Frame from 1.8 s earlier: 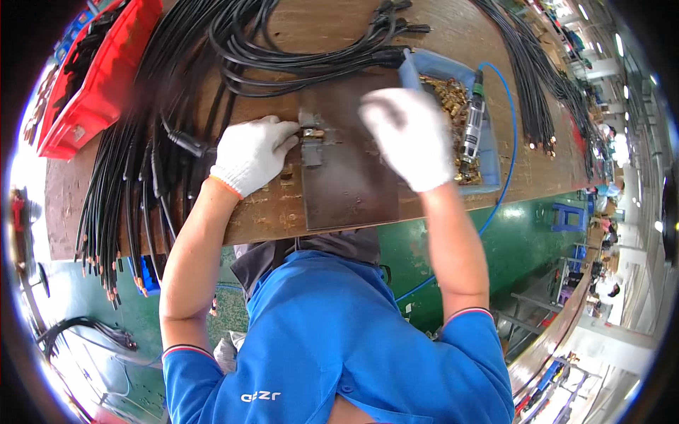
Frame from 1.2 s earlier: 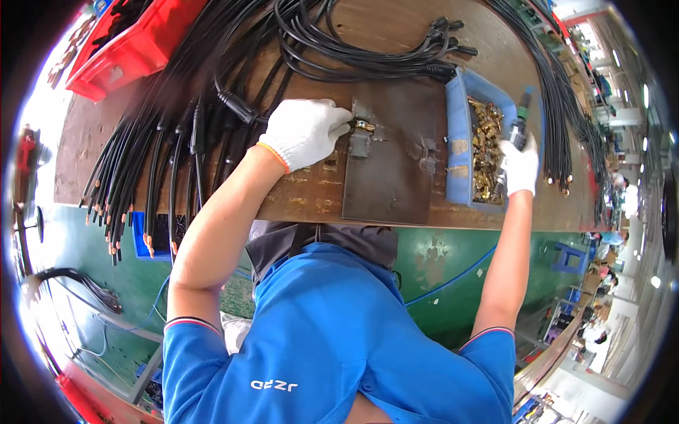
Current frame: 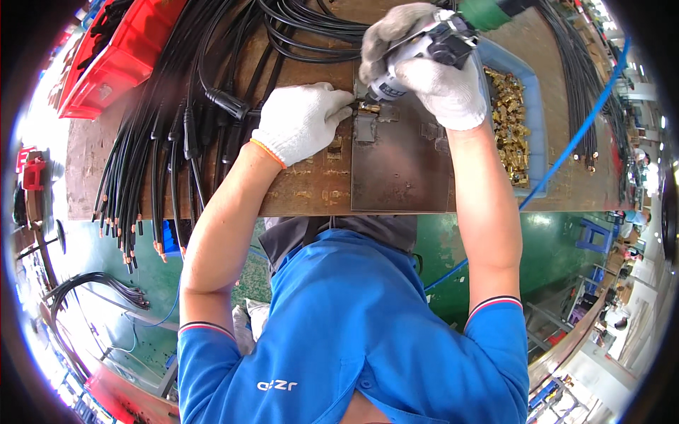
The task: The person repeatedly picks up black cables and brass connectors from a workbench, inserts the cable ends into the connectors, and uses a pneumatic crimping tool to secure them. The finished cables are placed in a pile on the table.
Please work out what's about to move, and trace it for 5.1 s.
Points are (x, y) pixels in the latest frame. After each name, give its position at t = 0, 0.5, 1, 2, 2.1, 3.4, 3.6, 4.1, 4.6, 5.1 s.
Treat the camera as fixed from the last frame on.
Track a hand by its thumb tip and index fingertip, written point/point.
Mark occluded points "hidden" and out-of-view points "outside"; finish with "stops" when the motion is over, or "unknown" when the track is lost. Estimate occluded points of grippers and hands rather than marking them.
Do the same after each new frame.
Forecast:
pneumatic screwdriver with blue hose: (437, 45) (421, 50) (485, 52) (533, 120) stops
black cable with rubber boot: (226, 103) (226, 104) (227, 99) (228, 107) (232, 106) (296, 108) (318, 114) (323, 129) (340, 136) (349, 129)
brass connector: (368, 107) (368, 110) (367, 106) (381, 114) (382, 116) (420, 114) (410, 128) (398, 139) (377, 140) (379, 131)
left hand: (348, 108)/(348, 99) (343, 109)/(348, 99) (343, 108)/(345, 98) (352, 122)/(353, 105) (361, 125)/(362, 106) (289, 123)/(297, 86) (311, 137)/(318, 91) (314, 157)/(315, 110) (336, 161)/(344, 118) (326, 148)/(356, 101)
right hand: (403, 70)/(389, 29) (367, 66)/(371, 48) (454, 36)/(445, 17) (484, 95)/(479, 77) (405, 119)/(398, 96) (431, 118)/(415, 100) (415, 142)/(412, 111) (406, 151)/(408, 127) (390, 149)/(391, 134) (388, 131)/(383, 119)

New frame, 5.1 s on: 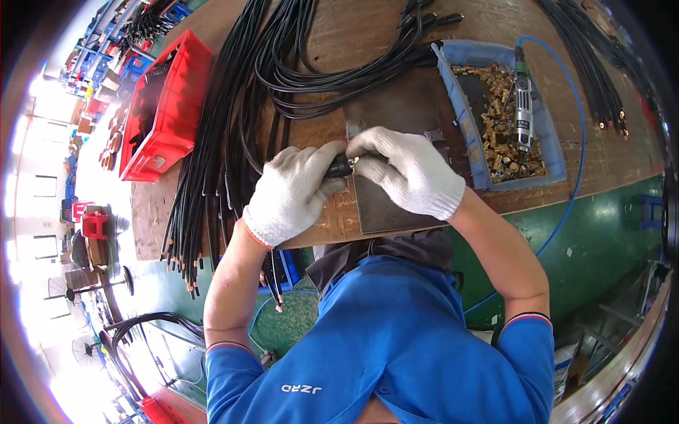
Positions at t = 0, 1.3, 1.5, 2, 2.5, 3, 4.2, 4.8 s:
black cable with rubber boot: (333, 166) (343, 81) (345, 93) (340, 70) (331, 84) (330, 159) hidden hidden
black cable with rubber boot: hidden hidden hidden hidden hidden hidden (232, 188) (267, 159)
left hand: (325, 185)/(336, 142) (362, 79)/(372, 83) (362, 87)/(375, 87) (357, 68)/(368, 73) (345, 77)/(358, 73) (285, 116)/(336, 120) (226, 211)/(219, 208) (289, 201)/(272, 185)
right hand: (361, 160)/(354, 152) (352, 61)/(337, 73) (353, 73)/(338, 84) (351, 57)/(338, 66) (341, 68)/(328, 80) (336, 193)/(340, 140) (326, 239)/(321, 228) (320, 233)/(320, 227)

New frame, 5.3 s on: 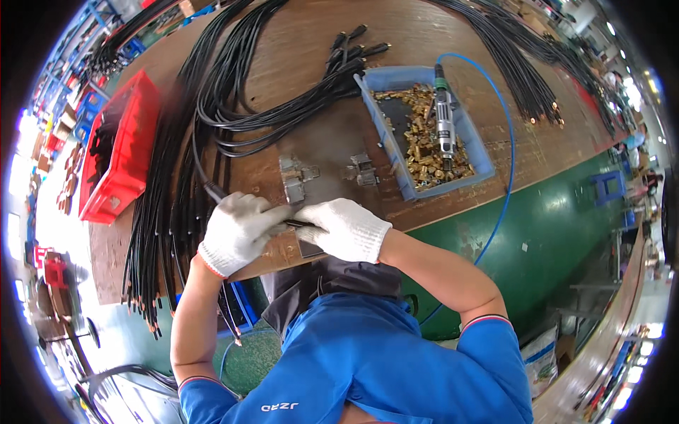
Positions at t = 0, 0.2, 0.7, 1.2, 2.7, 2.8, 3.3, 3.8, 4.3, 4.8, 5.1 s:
black cable with rubber boot: (215, 193) (197, 198) (207, 201) (199, 205) stops
left hand: (277, 228)/(285, 208) (255, 222)/(260, 206) (276, 219)/(284, 208) (273, 205)/(281, 193) (271, 201)/(285, 178) (272, 203)/(286, 179) (272, 210)/(289, 181) (285, 205)/(286, 192) (282, 200)/(282, 188) (280, 195)/(280, 186) (282, 192)/(282, 182)
right hand: (300, 233)/(301, 224) (304, 226)/(310, 217) (298, 222)/(311, 223) (383, 112)/(381, 104) (323, 177)/(307, 174) (322, 178)/(306, 176) (323, 178)/(308, 176) (312, 184)/(308, 186) (304, 179)/(301, 182) (304, 174)/(301, 178) (301, 171)/(301, 175)

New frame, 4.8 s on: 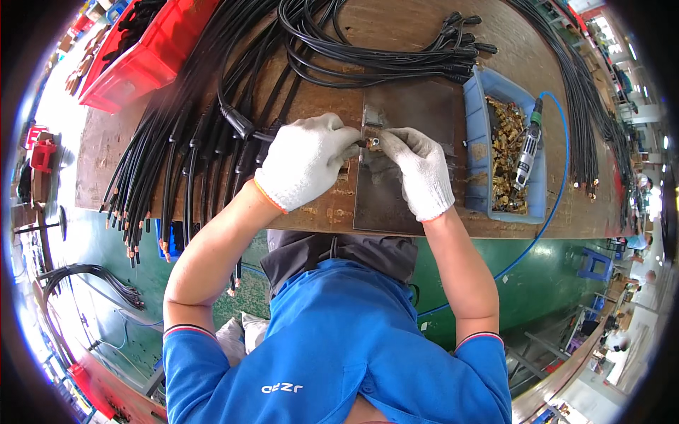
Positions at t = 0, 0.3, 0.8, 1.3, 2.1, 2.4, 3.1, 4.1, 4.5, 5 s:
pneumatic screwdriver with blue hose: (529, 144) (529, 144) (529, 144) (529, 144) (576, 154) (507, 105) (425, 75) (419, 78) (417, 75) (555, 117)
brass connector: (373, 143) (372, 139) (370, 129) (376, 134) (373, 132) (375, 132) (375, 132) (375, 138) (374, 132) (369, 131)
left hand: (350, 149)/(354, 137) (354, 146)/(358, 134) (350, 135)/(354, 127) (354, 136)/(355, 129) (353, 134)/(355, 126) (354, 134)/(357, 125) (354, 136)/(358, 126) (351, 136)/(358, 129) (352, 133)/(357, 123) (349, 138)/(354, 125)
right hand: (385, 136)/(376, 138) (383, 131)/(378, 135) (378, 125)/(381, 117) (451, 118)/(453, 109) (600, 143)/(588, 121) (518, 83)/(512, 65) (378, 110)/(380, 76) (360, 97)/(378, 74) (365, 87)/(372, 68) (558, 86)/(554, 91)

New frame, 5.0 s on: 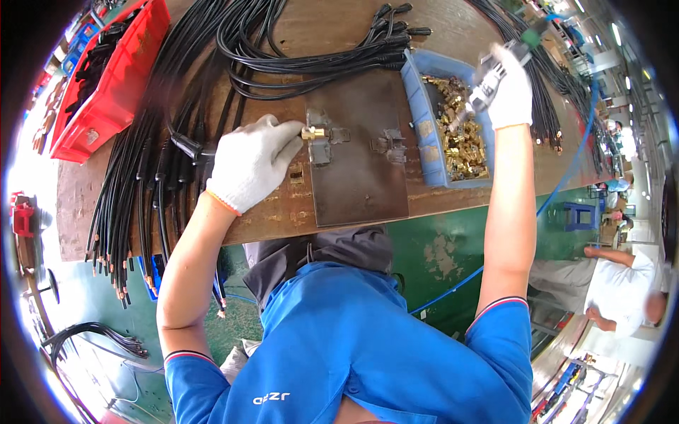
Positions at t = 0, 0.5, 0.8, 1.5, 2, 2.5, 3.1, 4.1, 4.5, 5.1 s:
pneumatic screwdriver with blue hose: (494, 77) (473, 101) (474, 112) stops
black cable with rubber boot: (187, 145) (183, 147) (190, 144) (207, 150) (250, 152) (276, 160) (288, 163) (317, 78) (308, 58) (308, 73)
brass connector: (313, 134) (311, 147) (312, 142) (339, 134) (332, 135) (313, 156) (312, 162) hidden hidden hidden
left hand: (295, 144)/(298, 131) (291, 157)/(292, 145) (298, 157)/(297, 140) (228, 171)/(222, 112) (256, 169)/(255, 131) (278, 183)/(280, 144) (299, 183)/(295, 149) (295, 115)/(277, 107) (302, 15)/(325, 38) (325, 71)/(334, 75)
right hand: (492, 48)/(489, 54) (448, 85)/(461, 74) (317, 144)/(307, 135) (352, 129)/(335, 127) (339, 139)/(333, 126) (324, 164)/(322, 149) (323, 169)/(320, 152) (347, 66)/(331, 76) (332, 43)/(315, 51) (321, 57)/(304, 67)

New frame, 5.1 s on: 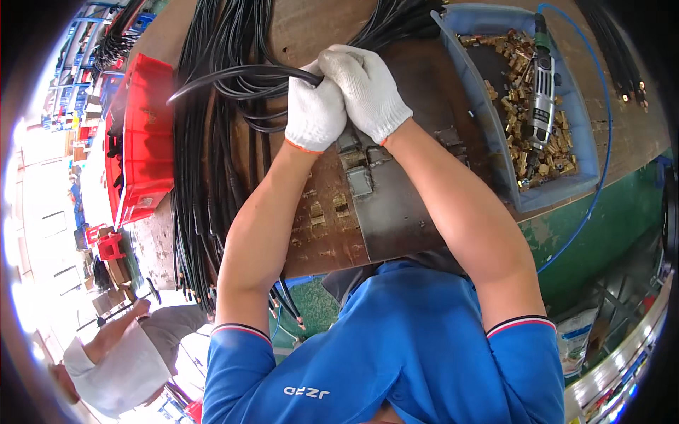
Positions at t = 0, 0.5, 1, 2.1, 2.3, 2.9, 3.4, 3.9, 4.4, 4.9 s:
black cable with rubber boot: (320, 82) (313, 118) (307, 210) hidden hidden hidden hidden hidden hidden hidden
black cable with rubber boot: hidden hidden hidden (281, 186) (270, 197) (254, 222) (237, 212) (235, 213) stops
brass connector: hidden hidden hidden hidden hidden hidden hidden hidden (461, 140) (365, 186)
left hand: (339, 71)/(355, 70) (266, 84)/(309, 89) (248, 169)/(317, 151) (295, 251)/(283, 236) (314, 277)/(313, 259) (316, 252)/(308, 236) (324, 219)/(325, 198) (332, 220)/(333, 193) stops
right hand: (324, 61)/(314, 76) (397, 33)/(371, 43) (318, 238)/(305, 203) (297, 285)/(305, 282) (307, 292)/(306, 282) (338, 236)/(336, 228) (491, 67)/(487, 41) (492, 81)/(489, 69) (478, 114)/(454, 106) (388, 183)/(368, 155)

